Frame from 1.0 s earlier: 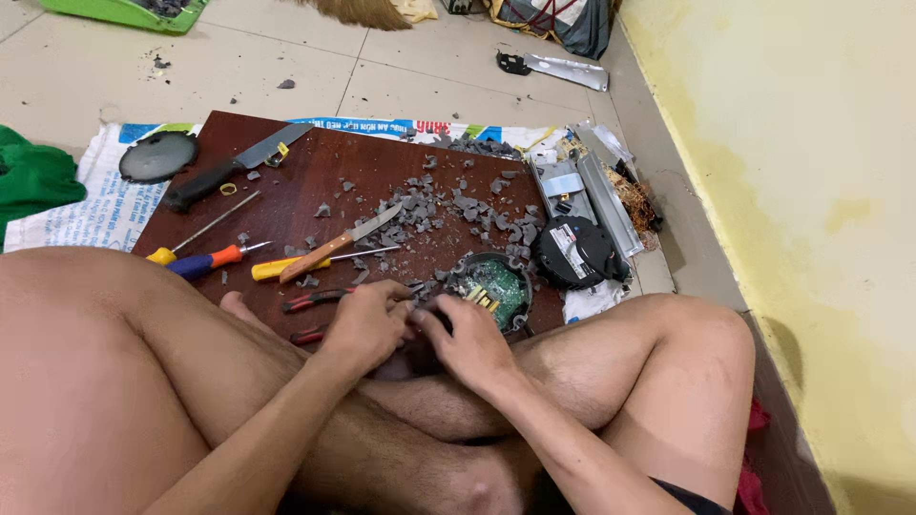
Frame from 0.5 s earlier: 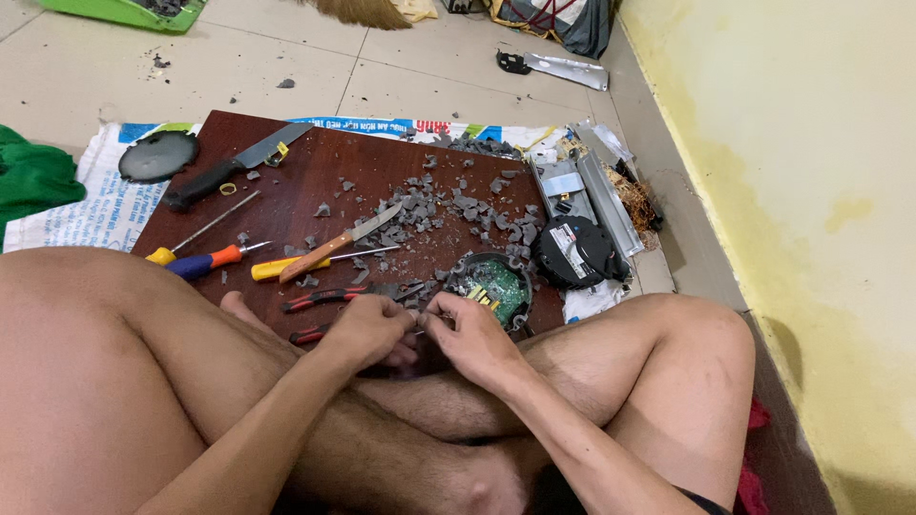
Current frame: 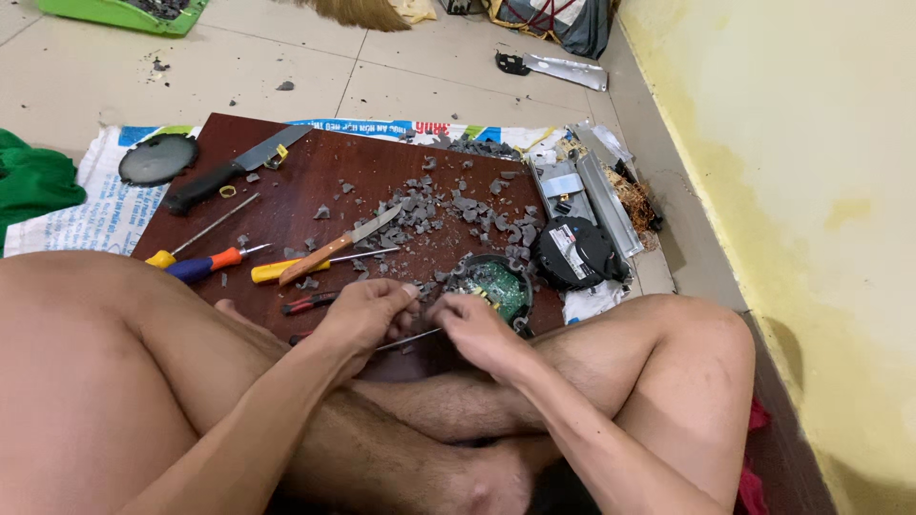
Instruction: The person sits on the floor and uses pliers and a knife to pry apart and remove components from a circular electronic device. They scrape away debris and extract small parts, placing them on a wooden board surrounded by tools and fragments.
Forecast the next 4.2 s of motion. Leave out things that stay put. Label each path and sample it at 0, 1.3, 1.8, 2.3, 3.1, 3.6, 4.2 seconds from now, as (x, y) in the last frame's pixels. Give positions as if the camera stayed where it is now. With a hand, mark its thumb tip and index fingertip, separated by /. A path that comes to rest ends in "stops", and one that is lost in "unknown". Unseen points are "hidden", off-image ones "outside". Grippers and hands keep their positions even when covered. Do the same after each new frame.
long screwdriver with dark blue handle: (386, 346) (417, 334) (415, 334) (392, 328) stops
left hand: (416, 289)/(421, 301) (404, 302)/(401, 310) (393, 321)/(396, 322) (377, 295)/(384, 289) (360, 311)/(351, 291) (386, 314)/(388, 305) (426, 309)/(422, 307)
right hand: (443, 311)/(430, 322) (595, 165)/(578, 167) (514, 251)/(508, 254) (498, 263)/(490, 264) (409, 307)/(406, 304) (487, 256)/(481, 260) (451, 300)/(443, 304)

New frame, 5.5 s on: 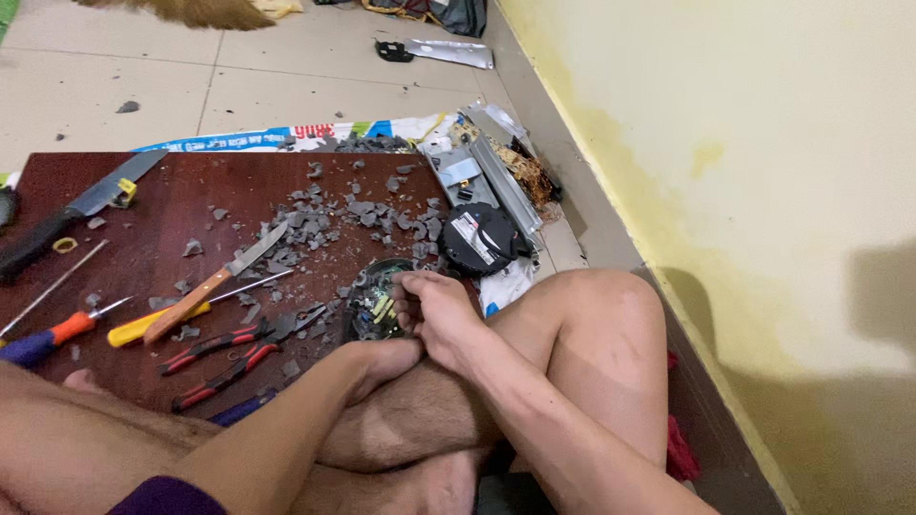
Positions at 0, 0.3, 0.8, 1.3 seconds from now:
round black device with green circuit board: (382, 300) (381, 295) (360, 290) (360, 290)
left hand: (444, 352)/(437, 362) (390, 356)/(391, 357) (351, 392)/(344, 398) (338, 344)/(344, 343)
right hand: (403, 279)/(395, 276) (409, 272)/(401, 271) (452, 356)/(448, 359) (403, 337)/(401, 333)

